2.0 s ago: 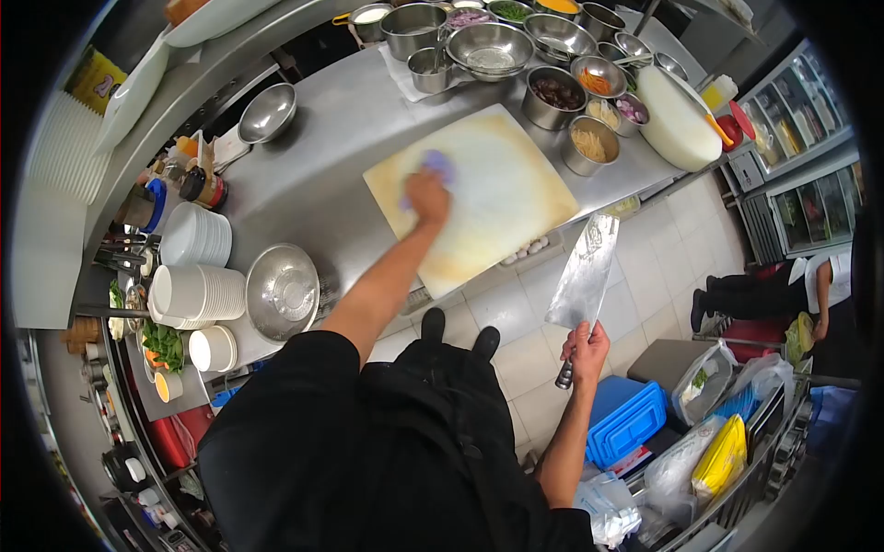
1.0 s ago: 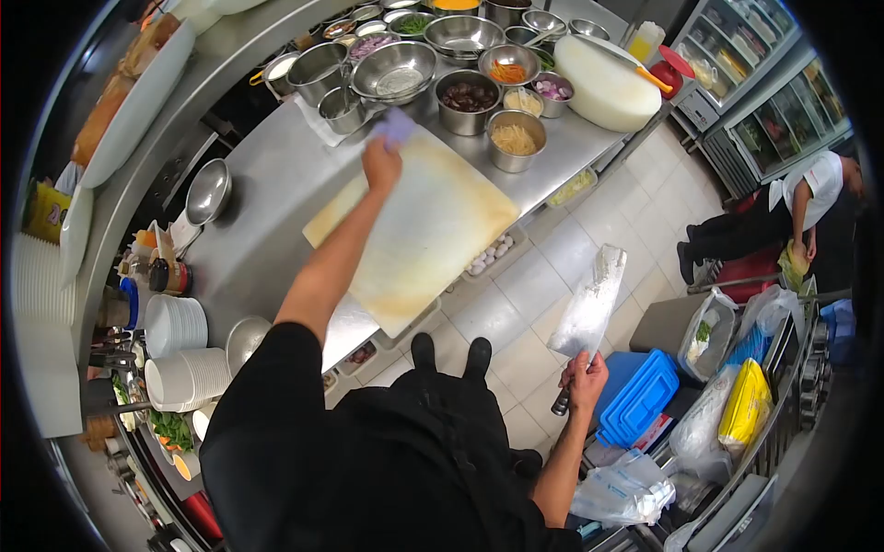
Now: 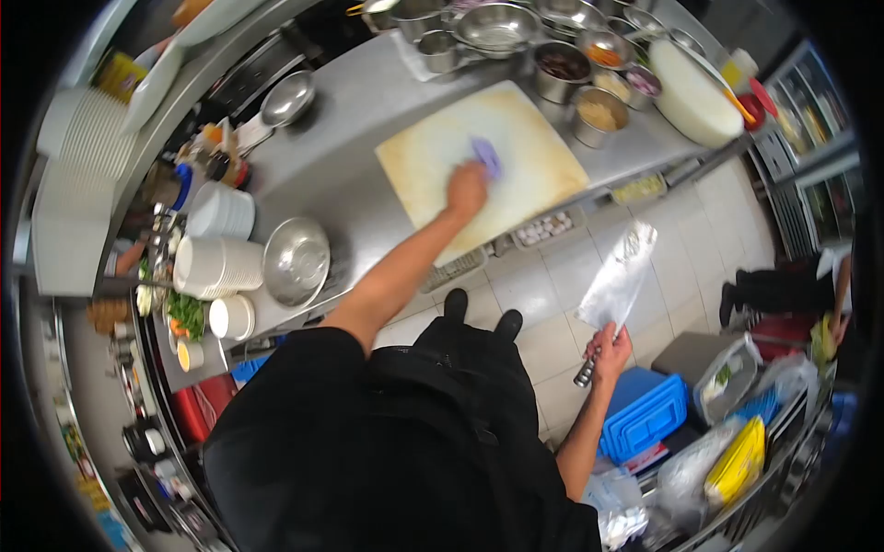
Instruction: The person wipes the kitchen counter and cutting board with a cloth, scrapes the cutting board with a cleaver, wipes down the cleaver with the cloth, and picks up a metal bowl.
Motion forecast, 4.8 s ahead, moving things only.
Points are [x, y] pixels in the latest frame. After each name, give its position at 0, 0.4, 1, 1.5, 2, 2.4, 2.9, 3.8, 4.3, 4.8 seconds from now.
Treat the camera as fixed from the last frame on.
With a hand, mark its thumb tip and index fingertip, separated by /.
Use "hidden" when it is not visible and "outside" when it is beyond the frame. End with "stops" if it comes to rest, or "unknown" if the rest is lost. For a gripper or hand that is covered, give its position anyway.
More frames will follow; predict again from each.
purple cloth: [483, 159] [330, 135] [407, 311] [485, 148] [454, 139] [451, 165] [475, 229] [565, 235] [655, 240] [617, 143]
steel cleaver: [616, 286] [595, 272] [571, 240] [502, 231] [499, 256] [490, 201] [535, 151] [675, 265] [650, 194] [625, 269]
left hand: [486, 186]/[486, 177] [335, 143]/[329, 140] [396, 300]/[398, 288] [475, 142]/[460, 117] [431, 104]/[471, 110] [415, 124]/[472, 123] [453, 179]/[486, 197] [584, 240]/[571, 221] [653, 242]/[650, 194] [614, 114]/[637, 124]
right hand: [610, 320]/[603, 329] [591, 308]/[585, 317] [571, 281]/[570, 286] [502, 240]/[513, 237] [530, 305]/[535, 309] [508, 232]/[510, 245] [552, 200]/[553, 206] [655, 311]/[661, 301] [620, 282]/[614, 281] [609, 333]/[603, 330]

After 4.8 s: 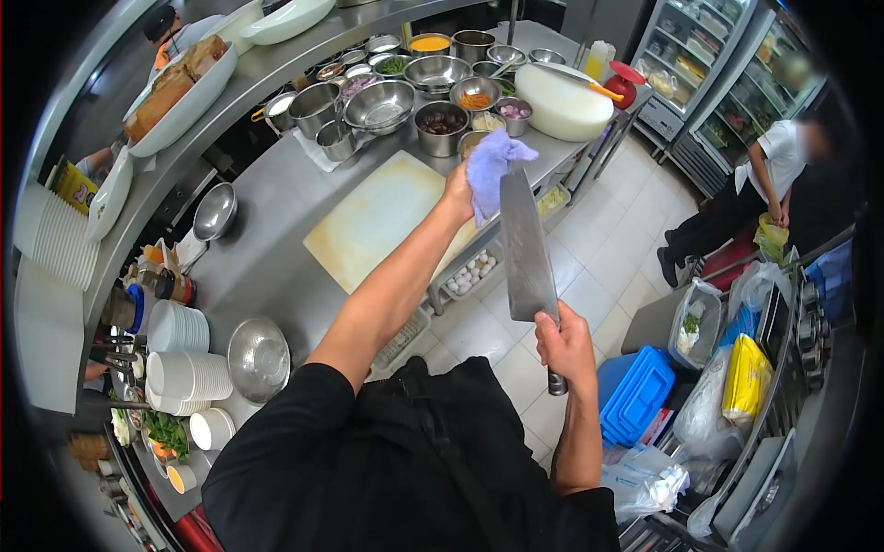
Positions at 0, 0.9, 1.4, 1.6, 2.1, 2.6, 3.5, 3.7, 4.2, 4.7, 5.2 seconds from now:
purple cloth: [493, 168] [481, 198] [441, 167] [480, 214] [421, 145] [436, 187] [434, 191] [402, 180] [426, 242] [349, 215] [299, 274]
steel cleaver: [528, 258] [492, 188] [588, 198] [557, 199] [489, 206] [489, 229] [444, 218] [437, 260] [469, 168] [386, 204] [363, 227]
left hand: [483, 147]/[505, 147] [433, 155]/[492, 154] [415, 163]/[442, 146] [468, 198]/[488, 189] [429, 128]/[420, 130] [452, 161]/[437, 169] [379, 176]/[430, 162] [352, 165]/[414, 153] [394, 205]/[433, 209] [352, 195]/[348, 192] [300, 259]/[301, 256]
right hand: [536, 312]/[532, 313] [501, 254]/[511, 218] [556, 277]/[562, 275] [545, 268]/[556, 268] [524, 275]/[524, 268] [531, 279]/[531, 272] [464, 288]/[461, 241] [475, 322]/[465, 299] [475, 221]/[481, 219] [427, 249]/[428, 242] [364, 263]/[374, 248]

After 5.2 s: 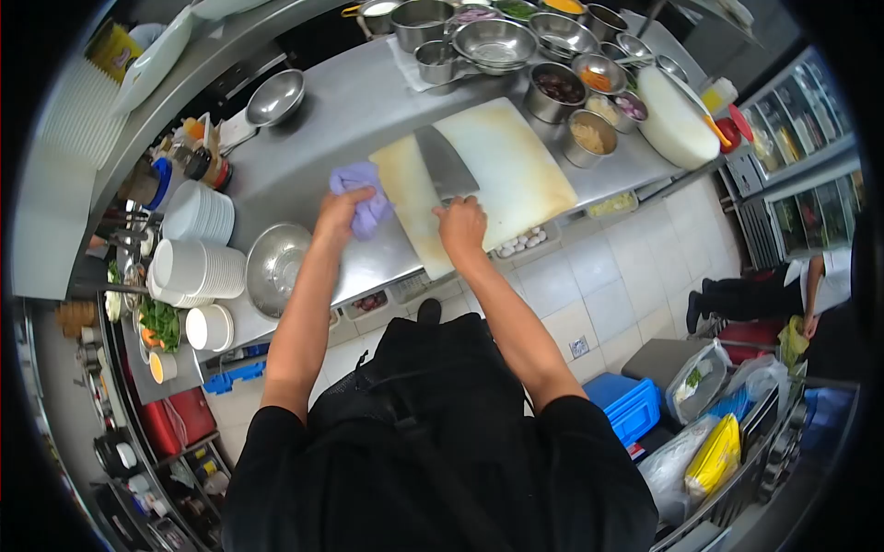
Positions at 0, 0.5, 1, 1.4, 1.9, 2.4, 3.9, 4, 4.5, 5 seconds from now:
purple cloth: [362, 196] [498, 162] [496, 202] [511, 183] [525, 143] [532, 122] [350, 229] [368, 263] [332, 246] [323, 308]
metal mixing bowl: [280, 269] [280, 269] [284, 272] [284, 272] [278, 302] [288, 337] [347, 407] [366, 410] [373, 415] [364, 401]
left hand: [370, 180]/[370, 176] [312, 242]/[314, 234] [271, 318]/[282, 325] [286, 304]/[290, 310] [282, 343]/[279, 337] [299, 377]/[298, 373] [362, 440]/[356, 437] [378, 443]/[374, 440] [384, 450]/[376, 445] [363, 435]/[355, 426]
right hand: [437, 206]/[454, 194] [503, 165]/[492, 147] [508, 215]/[490, 202] [515, 186]/[509, 178] [535, 159]/[529, 147] [534, 124]/[529, 116] [360, 235]/[343, 233] [379, 268]/[361, 267] [327, 265]/[319, 243] [344, 319]/[329, 322]

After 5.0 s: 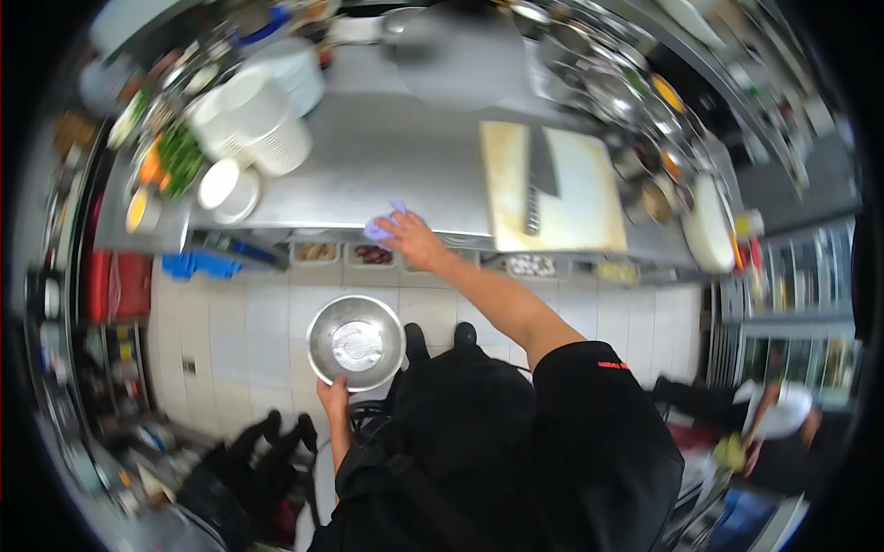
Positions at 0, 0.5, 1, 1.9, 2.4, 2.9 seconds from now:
purple cloth: [384, 225] [623, 285] [688, 274] hidden hidden [702, 397]
metal mixing bowl: [355, 344] [407, 316] [539, 306] [700, 338] [736, 333] [753, 328]
left hand: [342, 378]/[334, 366] [376, 332]/[368, 321] [522, 326]/[507, 316] [698, 327]/[691, 326] [736, 323]/[732, 324] [754, 321]/[750, 320]
right hand: [399, 247]/[382, 242] [615, 294]/[625, 285] [685, 284]/[688, 275] [632, 407]/[626, 410] [662, 390]/[654, 393] [706, 391]/[698, 396]

